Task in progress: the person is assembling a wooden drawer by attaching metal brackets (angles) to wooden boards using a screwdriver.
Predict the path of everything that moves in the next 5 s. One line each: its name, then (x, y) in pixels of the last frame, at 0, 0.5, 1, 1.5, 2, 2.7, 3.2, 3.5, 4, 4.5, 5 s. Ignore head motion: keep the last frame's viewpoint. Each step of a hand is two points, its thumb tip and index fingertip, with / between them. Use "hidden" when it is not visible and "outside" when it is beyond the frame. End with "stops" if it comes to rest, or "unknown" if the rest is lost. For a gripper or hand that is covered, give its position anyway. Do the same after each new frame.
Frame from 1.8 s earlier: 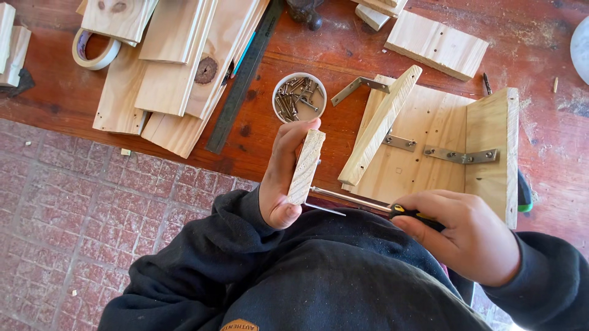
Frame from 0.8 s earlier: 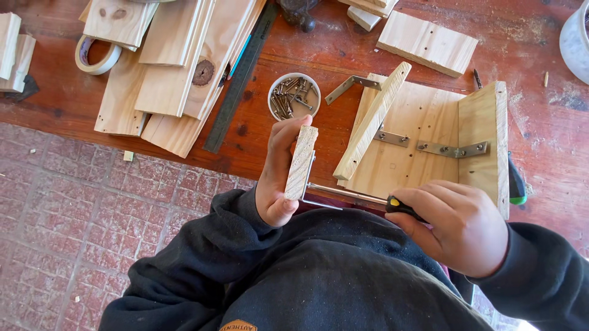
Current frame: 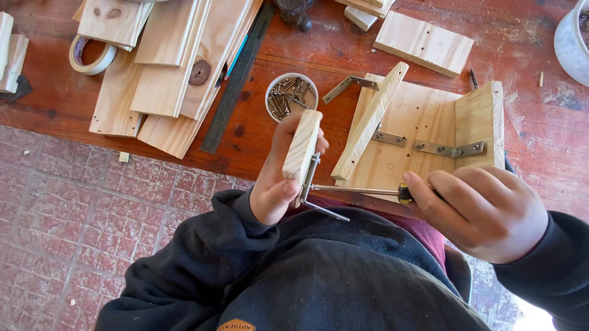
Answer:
small wooden board with metal angle bracket: (303, 150) (309, 147) (313, 155) (300, 138) (307, 152) (298, 139) (309, 150) (311, 153) (312, 150) (320, 138) (310, 137)
black and yellow screwdriver: (398, 193) (377, 199) (386, 208) (395, 199) (402, 193) (383, 206) (403, 193) (409, 197) (403, 196) (397, 203) (379, 201)
left hand: (293, 184)/(307, 118) (296, 178)/(318, 123) (309, 192)/(321, 124) (293, 163)/(310, 107) (289, 124)/(329, 111) (292, 164)/(309, 116) (293, 121)/(332, 109) (300, 128)/(331, 113) (308, 135)/(327, 115) (315, 166)/(330, 118) (308, 162)/(321, 119)
right hand: (414, 198)/(410, 177) (407, 210)/(389, 194) (395, 220)/(383, 199) (402, 220)/(418, 209) (416, 201)/(400, 198) (392, 216)/(377, 205) (440, 195)/(412, 192) (420, 210)/(407, 207) (427, 204)/(423, 180) (424, 219)/(401, 212) (406, 217)/(389, 203)

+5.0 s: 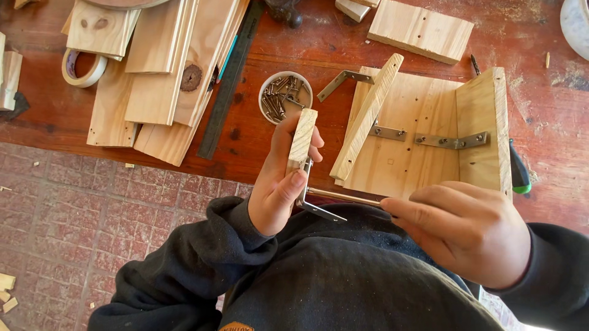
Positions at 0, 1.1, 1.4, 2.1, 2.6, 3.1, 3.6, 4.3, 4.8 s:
small wooden board with metal angle bracket: (302, 143) (338, 168) (357, 172) (341, 156) (277, 149) (267, 150) (247, 155) (266, 149) (262, 165)
black and yellow screwdriver: (377, 203) (537, 141) (541, 131) (546, 139) stops
black and green screwdriver: (519, 169) (519, 169) (519, 169) (568, 151) (432, 226) (414, 218) (368, 211) (386, 206) (371, 205)
left hand: (300, 170)/(312, 122) (260, 136)/(354, 92) (297, 116)/(380, 90) (289, 150)/(357, 88) (241, 186)/(287, 86) (252, 181)/(279, 111) (233, 182)/(267, 116) (255, 136)/(290, 118) (253, 141)/(287, 131)
right hand: (407, 219)/(388, 205) (534, 168)/(539, 139) (542, 148)/(548, 131) (546, 168)/(559, 149) (467, 237)/(457, 221) (449, 226)/(426, 218) (422, 226)/(398, 210) (414, 199)/(389, 203) (410, 210)/(371, 206)

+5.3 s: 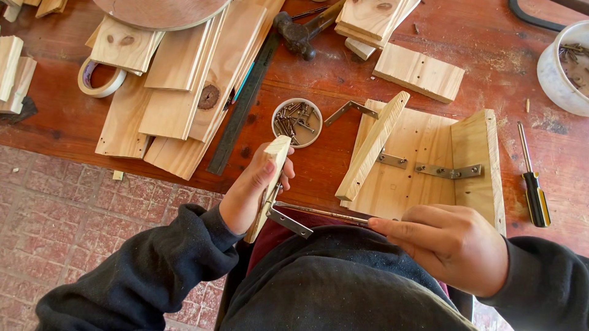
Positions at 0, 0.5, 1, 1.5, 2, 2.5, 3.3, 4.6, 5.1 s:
small wooden board with metal angle bracket: (271, 182) (279, 181) (282, 184) (280, 183) (276, 176) (269, 166) (284, 183) (364, 86) (430, 78)
black and green screwdriver: (361, 221) (377, 219) (396, 218) (385, 217) (374, 219) (375, 215) (407, 221) (552, 145) (552, 145)
left hand: (269, 161)/(291, 153) (272, 157)/(302, 144) (278, 142)/(314, 149) (280, 155)/(307, 149) (267, 158)/(297, 140) (246, 157)/(289, 124) (272, 143)/(309, 143) (311, 47)/(377, 14) (376, 47)/(399, 49)
right hand: (397, 239)/(372, 223) (405, 240)/(378, 219) (416, 227)/(396, 218) (427, 223)/(390, 220) (408, 244)/(384, 225) (405, 241)/(383, 210) (429, 242)/(397, 226) (536, 139)/(532, 123) (459, 113)/(463, 97)

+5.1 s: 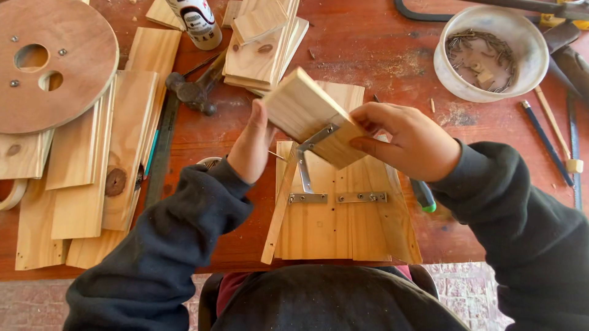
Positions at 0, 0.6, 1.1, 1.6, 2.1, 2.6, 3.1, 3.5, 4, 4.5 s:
small wooden board with metal angle bracket: (316, 119) (331, 135) (334, 133) (333, 144) (330, 142) (336, 138) (341, 130) (340, 134) stops
left hand: (249, 108)/(286, 91) (289, 150)/(293, 145) (294, 161)/(296, 131) (294, 161)/(294, 130) (301, 155)/(306, 128) (312, 142)/(327, 127) (308, 134)/(322, 121) (313, 141)/(318, 120) (305, 154)/(295, 123) (307, 142)/(306, 129)
right hand: (351, 148)/(353, 129) (369, 141)/(365, 127) (381, 138)/(366, 122) (373, 147)/(359, 133) (369, 142)/(354, 132) (370, 139)/(356, 124) (375, 135)/(370, 126) (373, 141)/(368, 127) (380, 139)/(373, 125) (373, 145)/(367, 127)

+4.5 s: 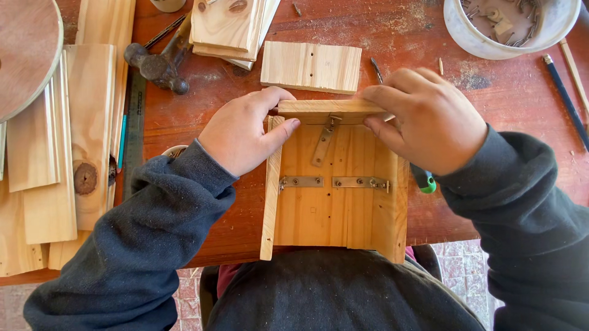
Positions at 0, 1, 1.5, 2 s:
left hand: (295, 122)/(293, 106) (290, 118)/(302, 109) (290, 119)/(287, 119) (289, 121)/(290, 116)
right hand: (371, 121)/(364, 100) (345, 186)/(321, 162) (362, 191)/(335, 166) (361, 191)/(334, 168)

